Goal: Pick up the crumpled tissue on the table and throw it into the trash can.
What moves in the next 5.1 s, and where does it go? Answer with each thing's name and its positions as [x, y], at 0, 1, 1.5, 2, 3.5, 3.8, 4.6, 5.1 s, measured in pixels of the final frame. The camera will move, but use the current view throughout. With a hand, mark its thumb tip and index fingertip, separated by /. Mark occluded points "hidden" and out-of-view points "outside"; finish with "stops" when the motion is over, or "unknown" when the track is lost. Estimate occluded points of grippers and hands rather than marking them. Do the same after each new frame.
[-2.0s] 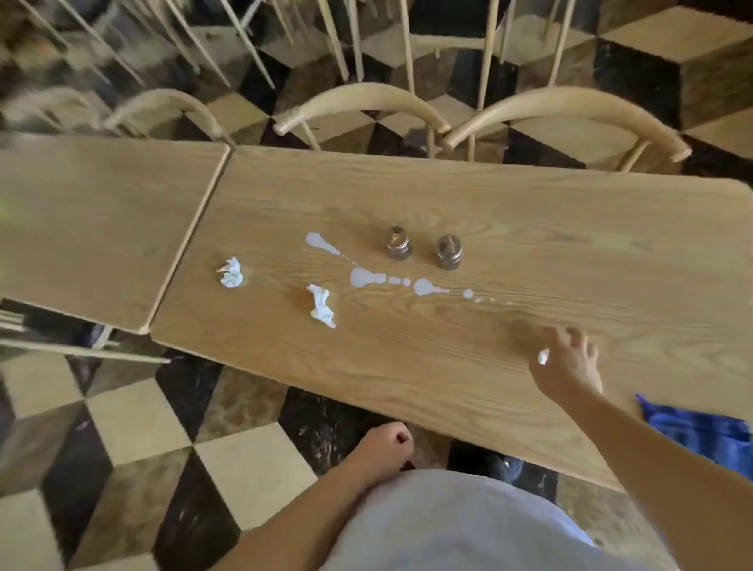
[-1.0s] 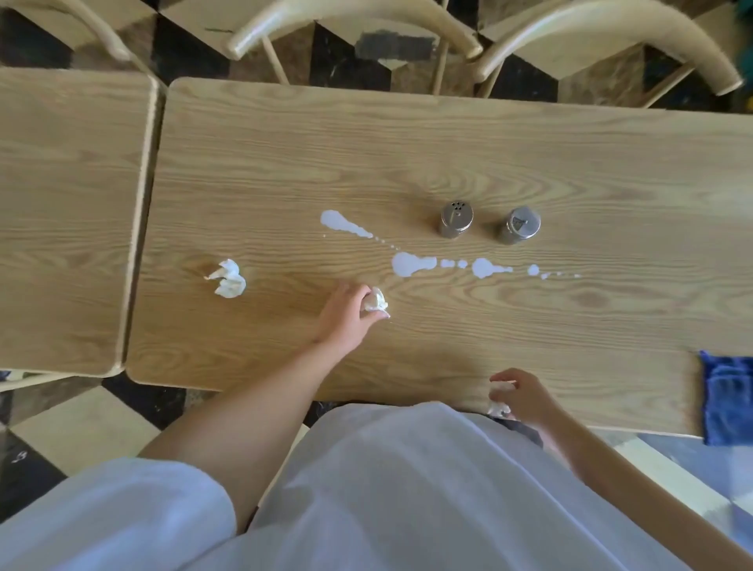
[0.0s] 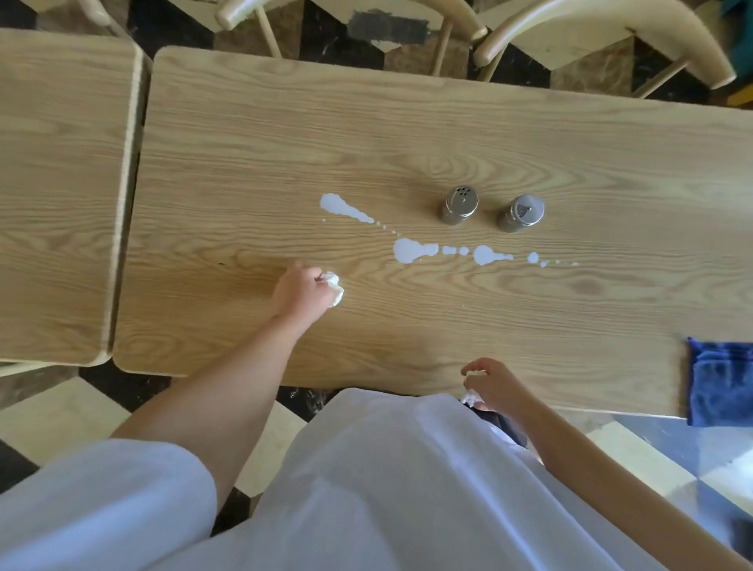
crumpled white tissue: [473, 394] hidden hidden hidden hidden outside [734, 278] [692, 261]
crumpled white tissue: [332, 287] hidden hidden outside outside outside [709, 272] [680, 256]
left hand: [317, 289]/[321, 294] [512, 447]/[520, 459] [711, 497]/[715, 502] outside outside outside [699, 277]/[697, 271] [699, 286]/[679, 273]
right hand: [474, 387]/[463, 379] outside outside outside outside outside [722, 278]/[720, 277] [712, 290]/[699, 283]

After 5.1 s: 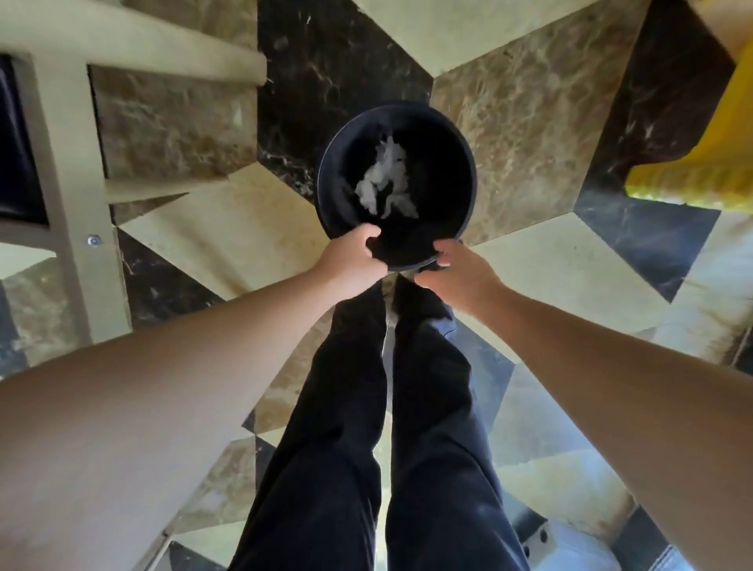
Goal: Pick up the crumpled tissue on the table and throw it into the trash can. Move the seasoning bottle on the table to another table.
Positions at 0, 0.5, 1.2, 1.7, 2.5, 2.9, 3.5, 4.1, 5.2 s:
left hand: [378, 268]/[377, 227] [258, 326]/[295, 316] outside outside outside outside outside unknown
right hand: [417, 277]/[429, 250] [549, 376]/[546, 384] outside outside outside outside outside unknown

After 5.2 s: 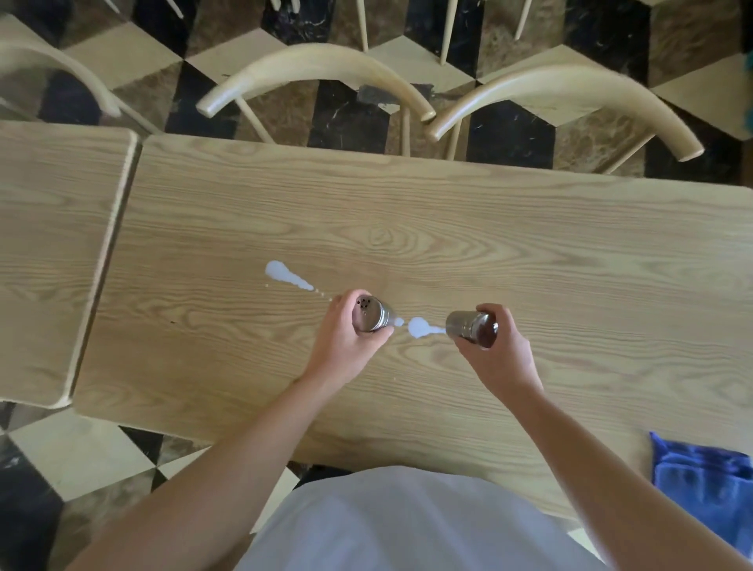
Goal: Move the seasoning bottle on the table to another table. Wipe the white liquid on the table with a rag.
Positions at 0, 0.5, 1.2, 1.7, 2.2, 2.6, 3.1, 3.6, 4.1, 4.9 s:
seasoning shaker with perforated lid: [373, 314] [349, 440] outside outside outside outside outside outside stops
seasoning shaker with metal lid: [472, 327] [427, 411] [148, 498] [12, 513] outside outside outside outside outside outside
left hand: [390, 330]/[374, 303] [372, 461]/[350, 435] outside outside outside outside outside outside outside outside
right hand: [455, 338]/[477, 311] [418, 435]/[428, 402] [135, 533]/[127, 495] outside outside outside outside outside outside outside

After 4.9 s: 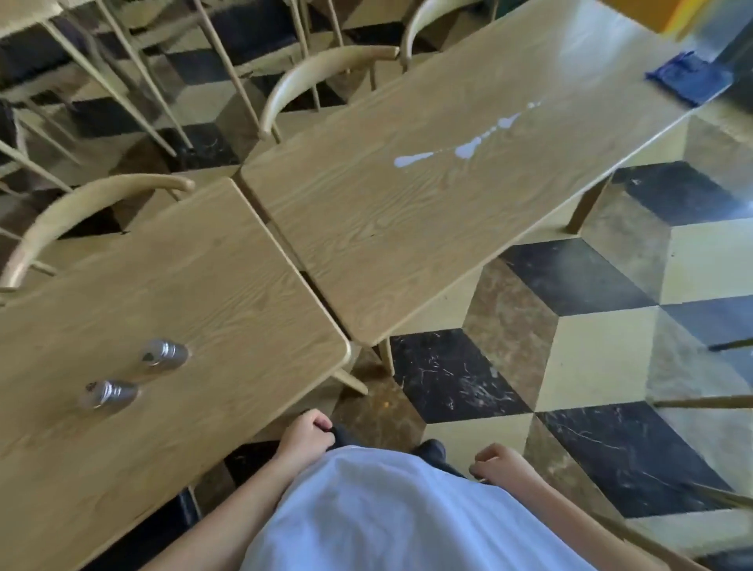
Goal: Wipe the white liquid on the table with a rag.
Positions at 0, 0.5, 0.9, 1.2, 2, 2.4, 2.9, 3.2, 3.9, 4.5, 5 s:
blue rag: [691, 78] [691, 78] [691, 78] [691, 78] [691, 78] [691, 78] [691, 78] [689, 75] [647, 75] [500, 59] [576, 116]
left hand: [324, 443]/[328, 435] [461, 371]/[465, 372] [540, 277]/[542, 280] [550, 231]/[552, 234] [637, 166]/[639, 171] [630, 149]/[638, 149] [617, 139]/[620, 139] [619, 135]/[591, 133] [546, 147]/[522, 155] [545, 153]/[517, 162] [515, 172]/[490, 169]
right hand: [472, 472]/[476, 468] [556, 471]/[551, 475] [626, 381]/[622, 386] [667, 310]/[665, 311] outside outside [732, 91]/[711, 93] [693, 84]/[671, 82] [639, 79]/[620, 71] [492, 59]/[483, 48] [575, 133]/[559, 116]

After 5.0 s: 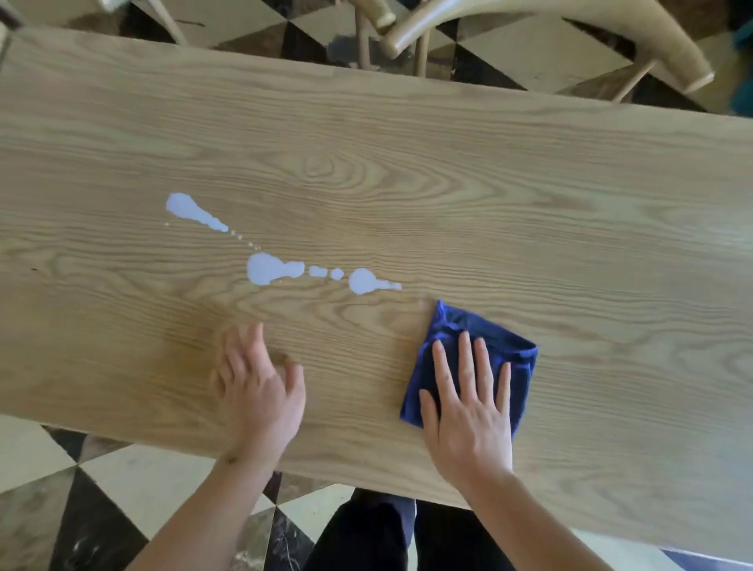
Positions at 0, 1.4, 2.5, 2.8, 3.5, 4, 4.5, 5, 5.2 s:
blue rag: [471, 371] [406, 216] [322, 386] [326, 294] [326, 167] [276, 237] [239, 342] [256, 276] [253, 222]
left hand: [285, 362]/[252, 330] [270, 362]/[238, 330] [168, 330]/[158, 290] [176, 332]/[161, 289] [179, 334]/[166, 292] [170, 329]/[163, 287] [123, 340]/[139, 314] [85, 298]/[81, 258] [91, 298]/[85, 259]
right hand: [429, 393]/[445, 347] [359, 202]/[391, 173] [281, 356]/[328, 340] [277, 258]/[318, 240] [270, 162]/[292, 130] [224, 249]/[236, 206] [179, 339]/[208, 295] [194, 250]/[251, 226] [189, 188]/[247, 172]

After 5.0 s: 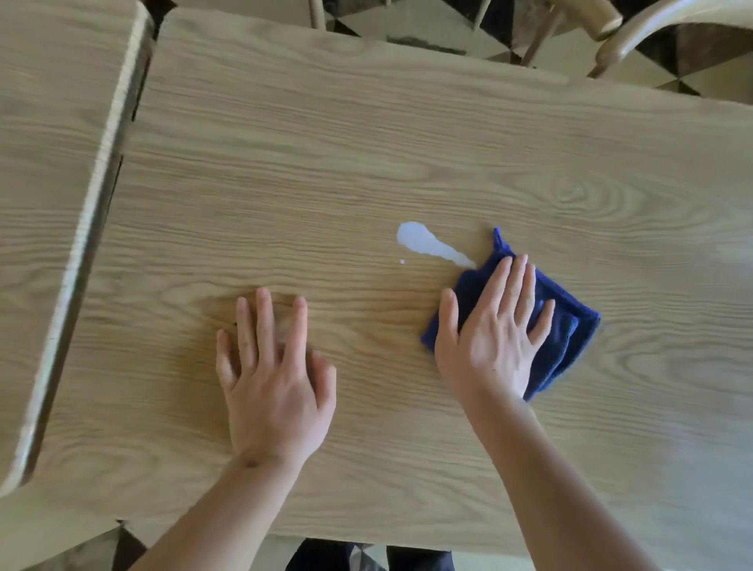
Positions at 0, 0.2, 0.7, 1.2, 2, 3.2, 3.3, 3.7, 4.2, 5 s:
blue rag: [513, 321] [491, 253] [425, 128] [389, 226] [448, 419] [339, 241] [337, 300] [437, 451] [398, 384] [349, 190]
left hand: [309, 359]/[290, 306] [311, 358]/[290, 306] [312, 358]/[292, 306] [292, 341]/[276, 302] [285, 343]/[275, 304] [239, 347]/[239, 312] [220, 356]/[222, 321] [238, 380]/[235, 334] [238, 372]/[217, 328] [234, 381]/[216, 327]
right hand: [451, 293]/[515, 263] [435, 217]/[500, 196] [362, 105]/[409, 75] [319, 236]/[346, 182] [390, 443]/[391, 380] [272, 257]/[292, 201] [271, 328]/[283, 264] [426, 523]/[376, 480] [376, 445]/[333, 393] [320, 219]/[335, 164]

